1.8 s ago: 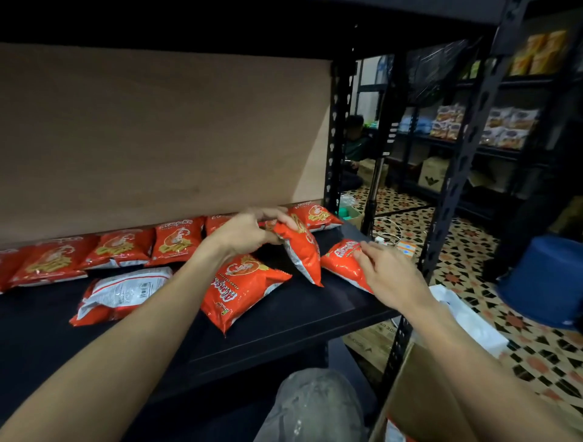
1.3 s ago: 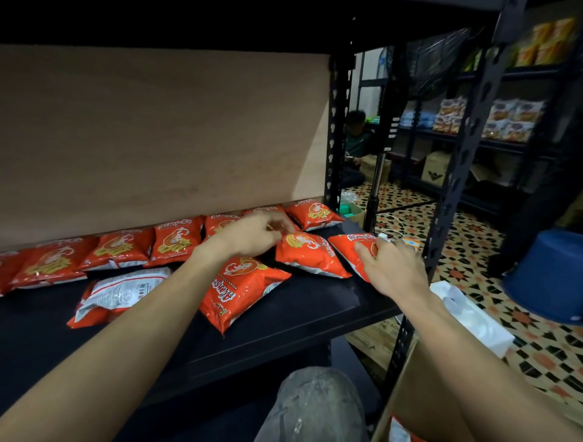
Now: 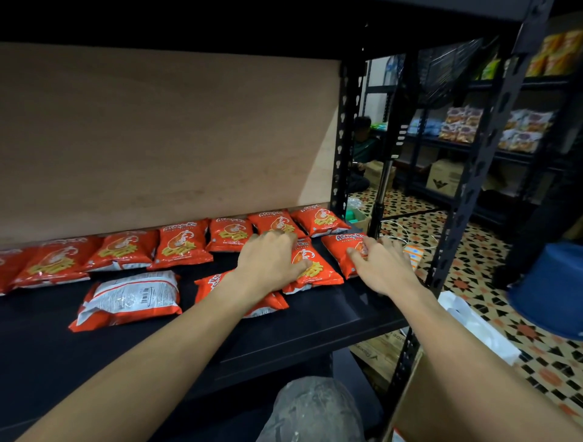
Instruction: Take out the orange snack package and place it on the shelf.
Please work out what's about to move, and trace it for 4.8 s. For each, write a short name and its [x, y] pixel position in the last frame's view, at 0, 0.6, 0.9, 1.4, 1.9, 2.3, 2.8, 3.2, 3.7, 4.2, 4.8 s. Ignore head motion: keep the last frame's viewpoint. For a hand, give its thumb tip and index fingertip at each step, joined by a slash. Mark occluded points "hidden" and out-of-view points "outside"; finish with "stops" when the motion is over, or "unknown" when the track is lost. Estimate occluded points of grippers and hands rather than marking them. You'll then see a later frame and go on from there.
orange snack packet: [349, 251] [339, 243] [339, 242] [335, 239] [355, 243] stops
orange snack packet: [248, 295] [248, 295] [248, 295] [248, 295] [221, 300] [220, 291] [235, 270] [236, 273] [238, 274] [236, 272] [234, 275]
orange snack packet: [128, 300] [128, 300] [128, 300] [128, 300] [123, 297] [106, 306] [107, 309] [112, 311] [110, 299] [129, 278] [160, 306]
left hand: [311, 257]/[292, 244] [309, 248]/[289, 238] [311, 248]/[290, 236] [242, 246]/[237, 244] [127, 307]/[144, 294] [87, 319]/[118, 296] [141, 328]/[126, 307] [154, 337]/[136, 289] [130, 308]/[132, 283] [91, 259]/[91, 248] [126, 304]/[153, 284]
right hand: [350, 247]/[366, 240] [337, 240]/[354, 231] [338, 239]/[354, 230] [319, 236]/[332, 231] [232, 290]/[225, 282] [213, 290]/[232, 276] [222, 268]/[245, 253] [233, 261]/[252, 254] [241, 284]/[257, 256] [238, 285]/[254, 263] [231, 292]/[245, 261]

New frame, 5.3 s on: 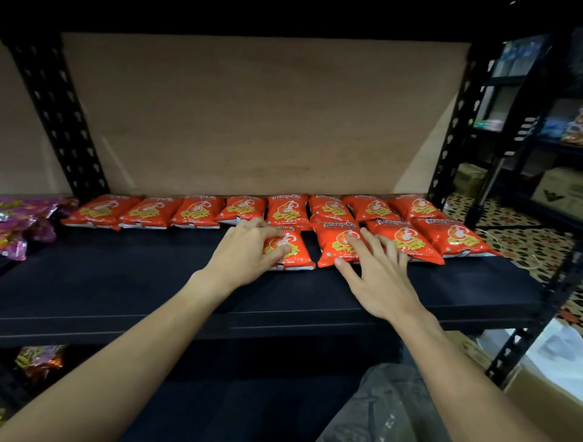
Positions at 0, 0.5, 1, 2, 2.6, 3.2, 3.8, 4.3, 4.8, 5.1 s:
left hand: [290, 246]/[284, 230] [294, 239]/[290, 225] [290, 237]/[291, 226] outside/[509, 439] outside outside outside outside outside outside
right hand: [340, 258]/[348, 234] [339, 259]/[348, 234] [339, 259]/[347, 233] outside outside outside outside outside outside outside

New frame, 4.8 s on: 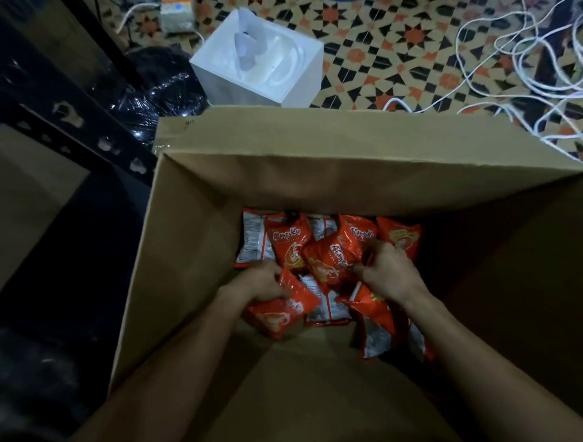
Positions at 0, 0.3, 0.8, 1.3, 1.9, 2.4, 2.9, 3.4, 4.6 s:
orange snack packet: [282, 305] [285, 271] [268, 278] [218, 319] hidden hidden hidden hidden hidden
orange snack packet: [291, 242] [295, 233] [281, 238] [196, 229] hidden hidden hidden hidden hidden
orange snack packet: [332, 258] [340, 249] [332, 238] [273, 221] hidden hidden hidden hidden hidden
left hand: [290, 294]/[286, 285] [297, 257]/[290, 241] [275, 270]/[268, 247] [199, 319]/[183, 259] unknown
right hand: [350, 265]/[357, 256] [358, 257]/[368, 242] [354, 244]/[358, 232] [315, 226]/[326, 210] unknown

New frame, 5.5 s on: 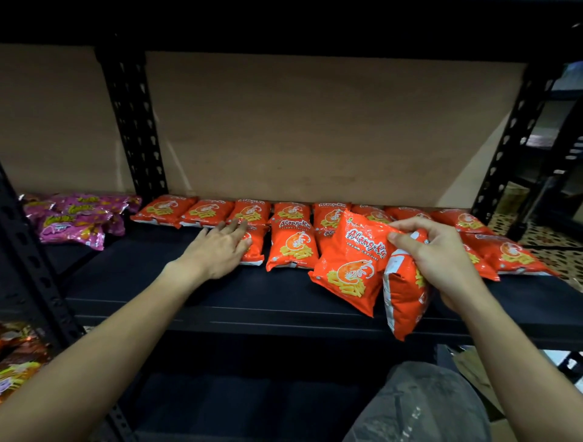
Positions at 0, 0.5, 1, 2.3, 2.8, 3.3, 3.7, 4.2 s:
orange snack packet: [244, 245] [231, 243] stops
orange snack packet: [354, 262] [360, 262] [360, 263] [187, 217] [188, 235] [181, 238] stops
orange snack packet: [406, 287] [411, 290] [411, 291] [344, 281] [340, 268] [320, 261] [294, 233] [179, 202]
left hand: [249, 239]/[244, 218] [309, 241]/[298, 217] [305, 243]/[294, 223] [162, 211]/[169, 214] [167, 227]/[163, 230] [265, 234]/[262, 226] [287, 249]/[266, 234] [159, 191]/[156, 183]
right hand: [389, 232]/[387, 225] [395, 234]/[394, 229] [395, 235]/[392, 229] [341, 217]/[335, 226] [341, 209]/[346, 218] [331, 236]/[333, 214] [324, 224]/[327, 222] [300, 263]/[300, 257]

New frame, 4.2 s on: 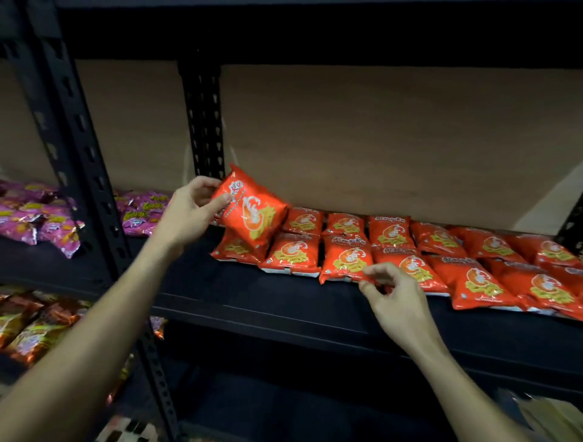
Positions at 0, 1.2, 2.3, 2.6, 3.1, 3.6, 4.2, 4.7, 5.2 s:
orange snack packet: [250, 209] [203, 238] [195, 236] [195, 236] [195, 236] [195, 236] hidden hidden hidden
left hand: [229, 197]/[226, 188] [200, 219]/[198, 214] [293, 260]/[294, 250] [293, 258]/[294, 249] [312, 256]/[311, 244] [345, 261]/[343, 251] [535, 363]/[541, 362] outside outside
right hand: [360, 280]/[360, 273] [354, 284]/[353, 274] [335, 269]/[340, 248] [383, 268]/[385, 249] [386, 270]/[386, 252] [446, 281]/[447, 271] outside outside outside

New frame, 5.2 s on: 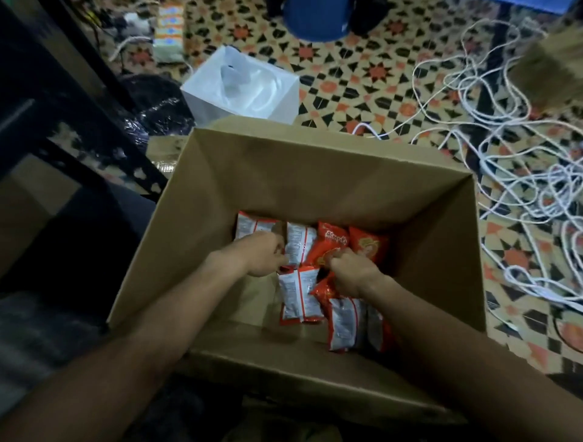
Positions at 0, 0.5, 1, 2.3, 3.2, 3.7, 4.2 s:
orange snack packet: [301, 293] [301, 293] [293, 296] [303, 280] outside hidden hidden
orange snack packet: [301, 242] [301, 242] [299, 240] hidden [38, 242] hidden hidden
orange snack packet: [326, 289] [320, 273] [318, 268] [323, 240] [112, 131] hidden hidden
left hand: [286, 257]/[277, 258] [290, 260]/[280, 254] [292, 267]/[286, 260] [303, 275]/[295, 257] [83, 359]/[67, 285] unknown
right hand: [333, 279]/[325, 263] [317, 264]/[322, 252] [319, 251]/[324, 247] [338, 222]/[342, 221] outside/[169, 20] unknown

